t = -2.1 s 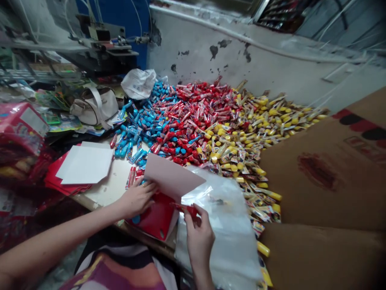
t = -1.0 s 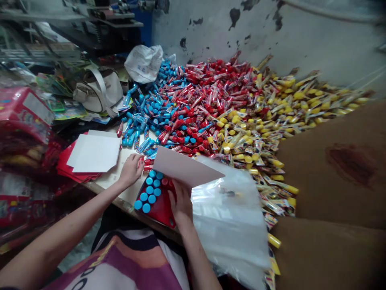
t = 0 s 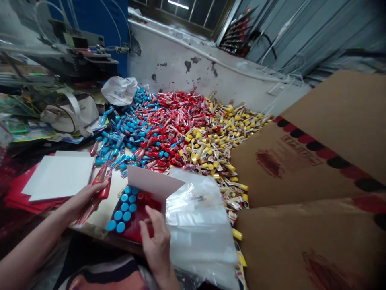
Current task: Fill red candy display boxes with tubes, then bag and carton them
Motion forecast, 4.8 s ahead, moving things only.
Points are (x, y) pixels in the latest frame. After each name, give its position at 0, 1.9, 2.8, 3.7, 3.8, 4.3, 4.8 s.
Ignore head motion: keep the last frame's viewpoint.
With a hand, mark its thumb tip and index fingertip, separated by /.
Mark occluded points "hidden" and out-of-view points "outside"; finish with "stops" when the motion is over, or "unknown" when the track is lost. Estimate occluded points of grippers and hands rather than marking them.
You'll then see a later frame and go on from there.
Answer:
bunch of red candy tubes: (96, 193) (108, 238) (117, 234) (136, 208) (137, 211) (139, 220) (141, 205)
left hand: (110, 183)/(107, 194) (126, 221)/(123, 239) (124, 226)/(125, 206) (137, 213)/(142, 205) (137, 213)/(144, 202) (136, 221)/(139, 192) (133, 209)/(137, 193)
right hand: (144, 222)/(145, 207) (145, 203)/(143, 204) (150, 214)/(151, 211) (150, 216)/(149, 202) (146, 218)/(145, 201) (150, 213)/(144, 199) (155, 214)/(159, 206)

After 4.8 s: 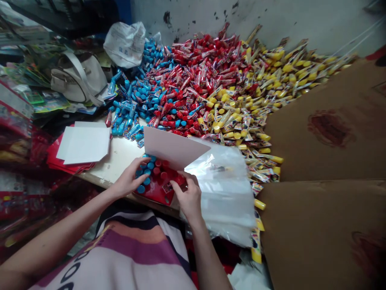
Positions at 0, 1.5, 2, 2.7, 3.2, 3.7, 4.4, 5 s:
red candy tube: hidden (162, 114) (121, 149) (162, 192) (152, 186) stops
red candy tube: hidden hidden (118, 152) (117, 183) (123, 186) (126, 185) (162, 211) (166, 175)
left hand: (150, 176)/(153, 162) (165, 125)/(159, 120) (122, 143)/(121, 143) (114, 177)/(115, 180) (121, 181)/(127, 179) (122, 184)/(129, 177) (159, 203)/(163, 195) (148, 196)/(158, 185)
right hand: (173, 181)/(176, 174) (188, 173)/(185, 172) (154, 180)/(151, 169) (166, 195)/(168, 190) (151, 188)/(151, 180) (153, 186)/(150, 182) (160, 219)/(155, 208) (162, 183)/(164, 174)

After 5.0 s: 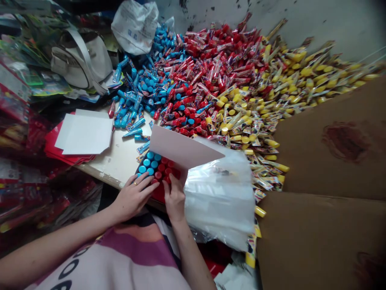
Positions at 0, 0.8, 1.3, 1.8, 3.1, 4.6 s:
red candy tube: hidden hidden hidden (161, 106) (155, 194) hidden
red candy tube: hidden hidden hidden (159, 113) (116, 200) (169, 208)
left hand: (150, 194)/(161, 185) (140, 184)/(152, 177) (176, 127)/(177, 110) (166, 118)/(166, 112) (117, 210)/(124, 210) (152, 208)/(159, 202)

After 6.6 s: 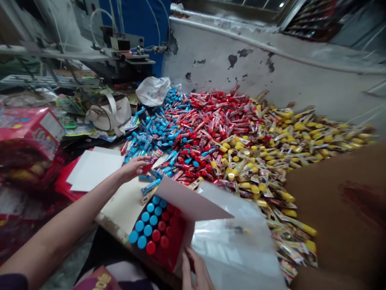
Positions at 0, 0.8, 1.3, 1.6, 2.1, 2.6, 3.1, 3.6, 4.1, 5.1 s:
red display box with white lid: (164, 226) (164, 226) (164, 226) (163, 222) (160, 219) (154, 213) stops
red candy tube: hidden outside (160, 271) (156, 267) stops
yellow candy tubes: hidden hidden hidden hidden hidden hidden hidden (227, 161) (239, 162) (202, 263)
left hand: (150, 162)/(152, 159) (135, 246)/(139, 231) (134, 225)/(141, 214) (132, 220)/(138, 209) (134, 210)/(145, 206) (125, 190)/(131, 194) (199, 148)/(196, 148) (208, 162)/(209, 163) (202, 131)/(201, 131) (162, 240)/(158, 222)
right hand: (188, 255)/(182, 246) (174, 285)/(185, 266) (159, 257)/(165, 243) (156, 260)/(164, 241) (176, 248)/(178, 235) (199, 237)/(199, 225) (232, 161)/(244, 155) (217, 162)/(225, 156) (237, 157)/(233, 158) (207, 267)/(198, 248)

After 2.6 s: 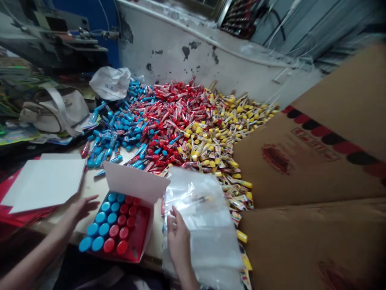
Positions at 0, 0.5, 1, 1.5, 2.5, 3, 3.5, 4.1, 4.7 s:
yellow candy tubes: hidden hidden (190, 146) (196, 144) (167, 237) (150, 266) (156, 242) (143, 205) (140, 209)
yellow candy tube: hidden hidden hidden hidden (123, 214) (125, 241) (95, 223) (94, 227) (106, 243)
yellow candy tube: hidden hidden hidden hidden (127, 240) (116, 269) (89, 247) (89, 249) (98, 273)
left hand: (87, 194)/(99, 196) (161, 137)/(160, 138) (172, 149)/(173, 150) (156, 120)/(157, 121) (125, 227)/(123, 214) (118, 256)/(126, 234) (90, 235)/(96, 216) (91, 237)/(95, 219) (101, 255)/(110, 235)
right hand: (169, 216)/(170, 206) (193, 145)/(202, 139) (182, 148)/(189, 142) (192, 140)/(192, 142) (169, 236)/(164, 224) (145, 251)/(152, 224) (160, 230)/(155, 223) (140, 210)/(142, 206) (139, 214)/(137, 204)

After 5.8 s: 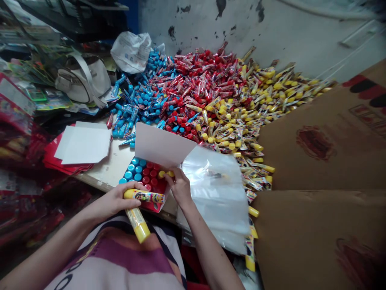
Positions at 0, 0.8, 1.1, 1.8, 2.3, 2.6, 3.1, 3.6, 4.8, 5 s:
yellow candy tube: (144, 196) (148, 195) (169, 189) (160, 181) stops
yellow candy tube: (136, 219) (138, 224) (141, 217) (119, 258) (150, 218) (157, 204) (179, 188) (169, 183) stops
yellow candy tubes: hidden hidden hidden hidden hidden hidden hidden hidden (213, 121) (189, 187)
left hand: (143, 202)/(145, 194) (153, 204)/(153, 195) (146, 196)/(148, 184) (137, 230)/(133, 233) (152, 195)/(151, 195) (158, 185)/(157, 185) (157, 188)/(163, 180) (154, 192)/(161, 180) unknown
right hand: (165, 174)/(165, 171) (151, 198)/(146, 176) (168, 189)/(167, 173) (158, 185)/(156, 176) (170, 192)/(164, 185) (174, 211)/(167, 198) (179, 190)/(183, 186) (165, 184)/(164, 181) (209, 125)/(208, 117) (188, 186)/(178, 179)

